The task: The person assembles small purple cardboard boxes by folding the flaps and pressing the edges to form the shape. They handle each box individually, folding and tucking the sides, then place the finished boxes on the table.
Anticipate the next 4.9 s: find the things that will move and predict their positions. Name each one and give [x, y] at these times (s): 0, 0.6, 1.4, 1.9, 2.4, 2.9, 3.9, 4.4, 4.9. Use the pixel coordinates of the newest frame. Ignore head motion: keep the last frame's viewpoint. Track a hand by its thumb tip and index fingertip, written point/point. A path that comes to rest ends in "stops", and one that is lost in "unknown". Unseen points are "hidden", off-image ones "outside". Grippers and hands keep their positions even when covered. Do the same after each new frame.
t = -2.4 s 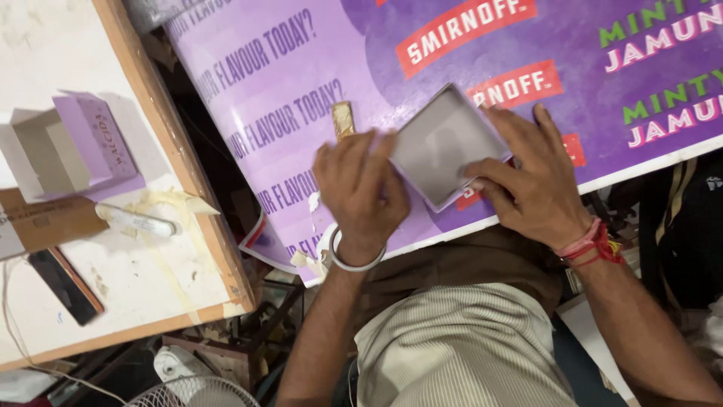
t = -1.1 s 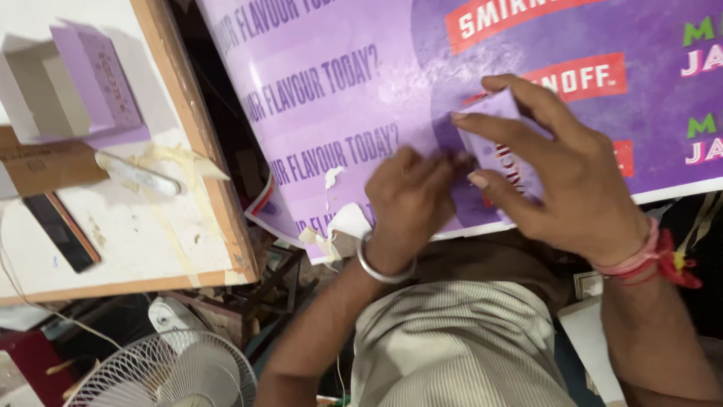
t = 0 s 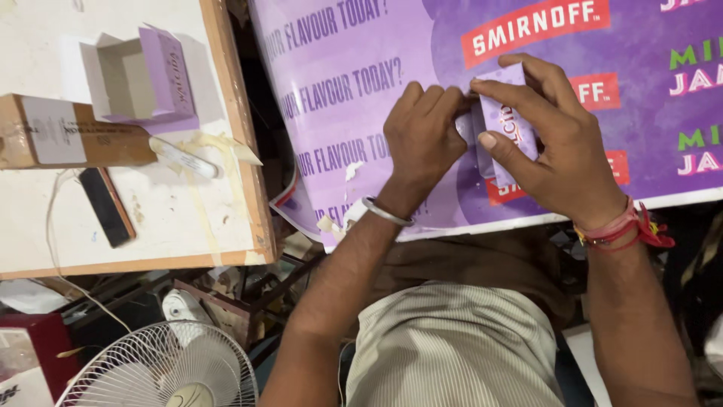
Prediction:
small purple cardboard box: [505, 124] [504, 134] [536, 161] [548, 149] [543, 146] [539, 148] [537, 148] [540, 110] [552, 143]
flat tape-wrapped creasing tool: [468, 97] [472, 113] [478, 133] [504, 158] [513, 169] [522, 179] [525, 186] [499, 121] [521, 153]
left hand: [461, 102]/[463, 103] [465, 177]/[470, 175] [466, 138]/[474, 133] [483, 176]/[498, 168] [484, 161]/[493, 150] [512, 196]/[514, 197] [522, 206]/[522, 199] [492, 151]/[487, 139] [511, 179]/[516, 160]
right hand: [476, 139]/[477, 85] [478, 157]/[478, 106] [516, 181]/[570, 172] [535, 176]/[589, 158] [549, 203]/[582, 166] [563, 201]/[582, 162] [545, 201]/[578, 162] [574, 193]/[568, 182] [551, 186]/[596, 166]

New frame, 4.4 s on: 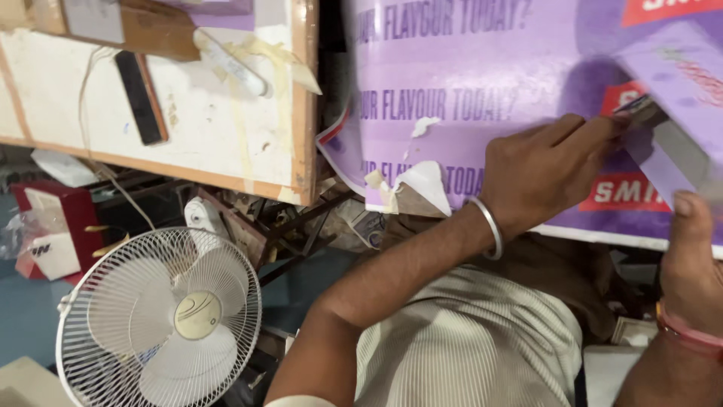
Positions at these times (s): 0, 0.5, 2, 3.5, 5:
small purple cardboard box: [680, 107] [681, 154] [637, 90] hidden hidden
small purple cardboard box: hidden hidden hidden outside [591, 131]
flat tape-wrapped creasing tool: [635, 112] [644, 159] [617, 135] [494, 45] [499, 49]
left hand: [608, 148]/[608, 131] [615, 186]/[634, 167] [590, 151]/[623, 132] [497, 61]/[475, 31] [500, 69]/[485, 37]
right hand: [680, 220]/[675, 204] [655, 204]/outside [667, 223]/outside [541, 178]/[687, 51] [559, 175]/[582, 171]

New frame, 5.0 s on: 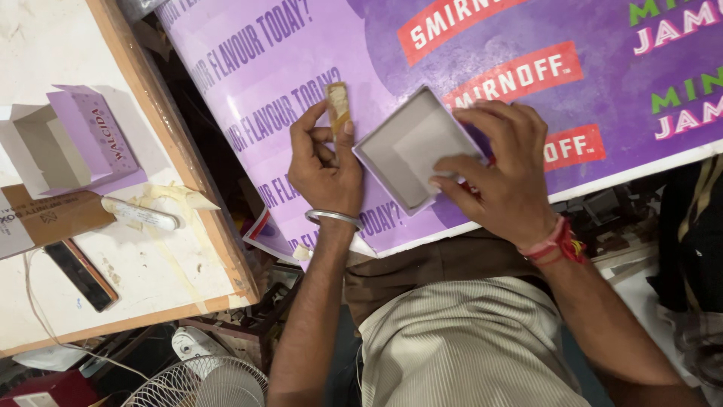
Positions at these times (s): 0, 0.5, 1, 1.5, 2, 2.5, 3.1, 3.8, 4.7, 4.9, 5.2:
small purple cardboard box: [418, 149] [419, 149] [420, 147] [481, 108] [432, 87] [404, 89] [459, 152] [503, 150] [502, 163] [503, 164] [505, 145]
flat tape-wrapped creasing tool: [338, 107] [345, 111] [338, 107] [440, 128] [422, 113] [404, 98] [444, 152] [481, 160] [504, 190] [501, 185] [483, 144]
left hand: [348, 121]/[322, 104] [354, 123]/[323, 105] [346, 120]/[317, 105] [425, 147]/[430, 123] [422, 170]/[426, 161] [390, 106]/[394, 100] [432, 163]/[434, 159] [468, 175]/[475, 172] [503, 211]/[506, 204] [490, 205]/[493, 203] [476, 175]/[481, 148]
right hand: [434, 181]/[446, 171] [463, 187]/[451, 186] [449, 192]/[446, 179] [506, 166]/[501, 162] [385, 130]/[376, 59] [396, 120]/[377, 63] [459, 142]/[460, 120] [494, 163]/[526, 154] [533, 228]/[536, 161] [533, 226]/[536, 160] [521, 212]/[538, 151]

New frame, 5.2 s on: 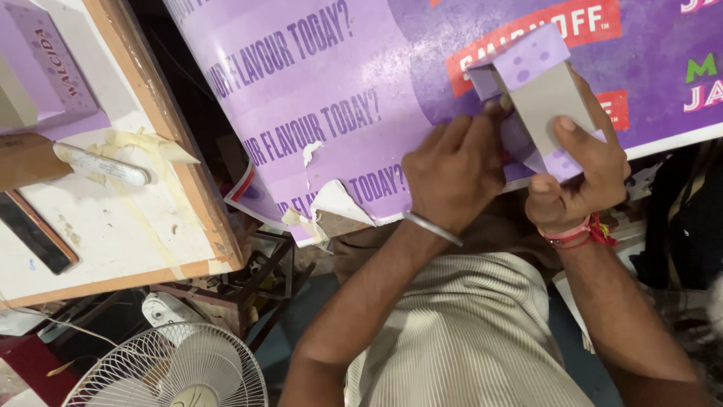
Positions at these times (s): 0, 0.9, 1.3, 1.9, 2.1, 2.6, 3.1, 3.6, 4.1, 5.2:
small purple cardboard box: [540, 102] [536, 108] [521, 100] [436, 3] [455, 21] [526, 61] [539, 81] [450, 285] hidden hidden
flat tape-wrapped creasing tool: [500, 106] hidden hidden [429, 82] [466, 69] [489, 73] [387, 77] [378, 53] [388, 48] [392, 38]
left hand: [488, 140]/[498, 111] [454, 109]/[463, 99] [462, 128]/[476, 98] [443, 70]/[448, 64] [451, 85]/[460, 77] [457, 100]/[474, 83] [392, 93]/[378, 78] [384, 76]/[370, 66] [393, 76]/[378, 61] [399, 56]/[386, 46]
right hand: [541, 181]/[567, 114] [527, 172]/[633, 119] [513, 143]/[597, 112] [524, 152]/[564, 134] [495, 136]/[583, 77] [546, 120]/[590, 114] [562, 134]/[609, 116] [436, 238]/[416, 211] [443, 103]/[444, 28] [417, 111]/[414, 91]

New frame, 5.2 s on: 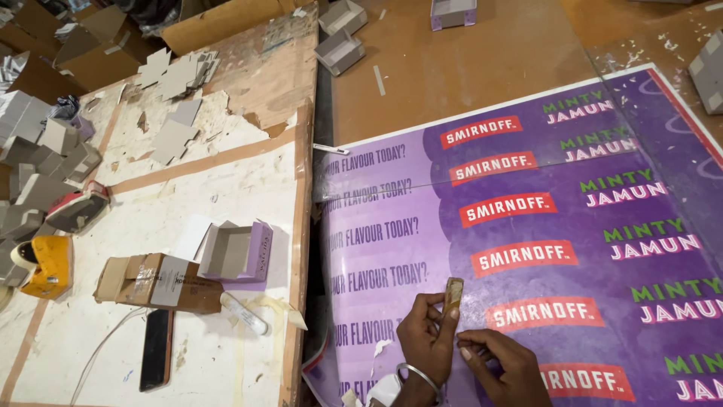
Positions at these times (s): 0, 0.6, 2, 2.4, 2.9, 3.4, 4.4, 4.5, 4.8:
small purple cardboard box: hidden hidden [598, 309] [536, 362] [536, 369] [527, 363] [522, 398] [520, 375] [517, 366]
right hand: [466, 351]/[464, 335] [465, 354]/[463, 340] [520, 348]/[539, 333] [557, 362]/[579, 354] [560, 353]/[578, 336] [537, 341]/[533, 308] [543, 363]/[542, 352] [542, 346]/[540, 338] [526, 334]/[526, 328]

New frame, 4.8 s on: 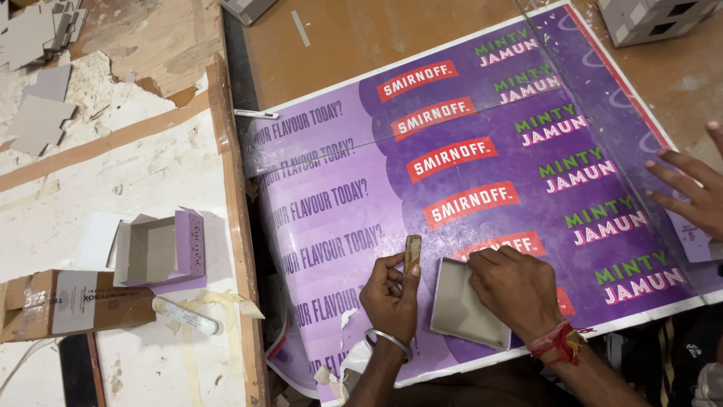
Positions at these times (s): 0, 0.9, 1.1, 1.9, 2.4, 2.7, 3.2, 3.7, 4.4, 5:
small purple cardboard box: [471, 303] [472, 336] [470, 334] [453, 316] [446, 318] [447, 316] [446, 308] [450, 293] [447, 295] [447, 300]
flat tape-wrapped creasing tool: [412, 254] [411, 253] [410, 252] [409, 246] [409, 246] [409, 244] [408, 242] [409, 238] [408, 234] [412, 241]
left hand: [417, 266]/[406, 256] [415, 265]/[405, 258] [415, 265]/[405, 258] [413, 259]/[404, 252] [413, 258]/[404, 250] [413, 257]/[404, 249] [412, 255]/[402, 247] [414, 249]/[404, 244] [412, 247]/[402, 241] [416, 253]/[405, 247]
right hand: [476, 273]/[475, 267] [464, 294]/[462, 284] [467, 296]/[465, 284] [471, 289]/[452, 271] [470, 296]/[449, 270] [469, 298]/[450, 269] [468, 288]/[455, 267] [467, 271]/[472, 266] [464, 262]/[475, 257] [465, 268]/[476, 265]

